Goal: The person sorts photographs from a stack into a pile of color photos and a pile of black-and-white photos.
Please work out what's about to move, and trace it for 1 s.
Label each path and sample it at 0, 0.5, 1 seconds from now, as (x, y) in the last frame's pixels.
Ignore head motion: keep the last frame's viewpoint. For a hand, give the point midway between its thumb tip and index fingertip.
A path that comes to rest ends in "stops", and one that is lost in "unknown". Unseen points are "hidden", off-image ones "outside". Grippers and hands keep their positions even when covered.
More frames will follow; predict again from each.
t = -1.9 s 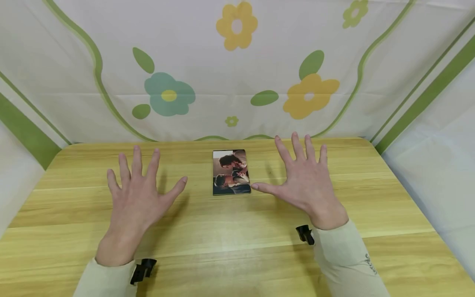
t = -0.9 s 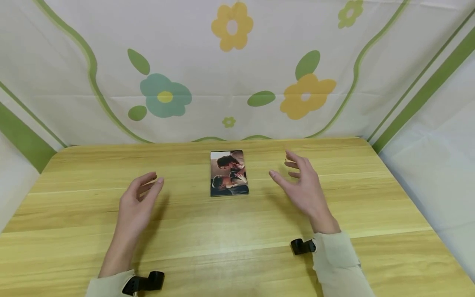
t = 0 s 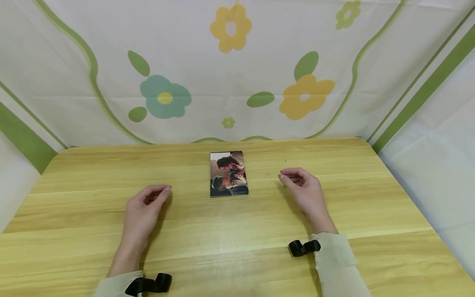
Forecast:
left hand: (167, 189) (203, 188) (212, 184)
right hand: (281, 175) (256, 177) (245, 179)

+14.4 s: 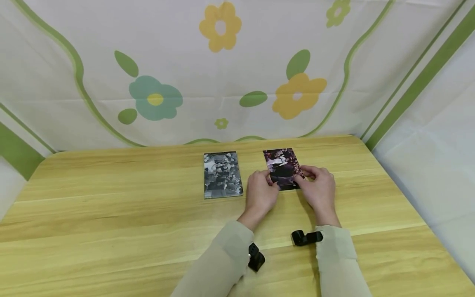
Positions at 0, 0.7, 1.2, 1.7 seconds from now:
left hand: (273, 178) (273, 177) (273, 175) (237, 168)
right hand: (300, 172) (300, 170) (291, 161) (268, 162)

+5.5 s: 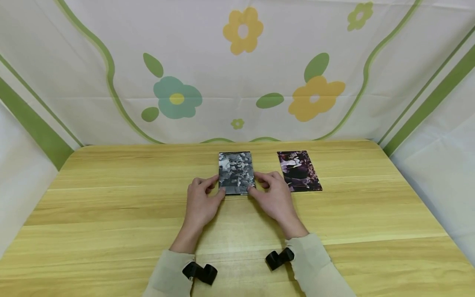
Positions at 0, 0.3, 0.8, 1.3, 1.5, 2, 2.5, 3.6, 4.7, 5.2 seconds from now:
black-and-white photo of a crowd: (236, 172) (236, 171) (234, 166) (211, 164) (196, 167) (171, 173) stops
left hand: (220, 184) (219, 181) (215, 176) (191, 175) (176, 177) (149, 183) (148, 185) (149, 187) (152, 182) (193, 176)
right hand: (251, 181) (250, 180) (249, 175) (225, 174) (210, 177) (184, 184) (182, 185) (183, 186) (180, 184) (219, 172)

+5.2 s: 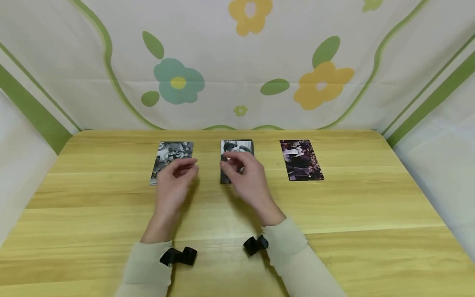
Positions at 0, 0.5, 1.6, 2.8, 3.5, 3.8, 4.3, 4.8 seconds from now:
left hand: (195, 165) (217, 169) (220, 173) stops
right hand: (222, 161) (264, 161) (258, 167) (253, 168) stops

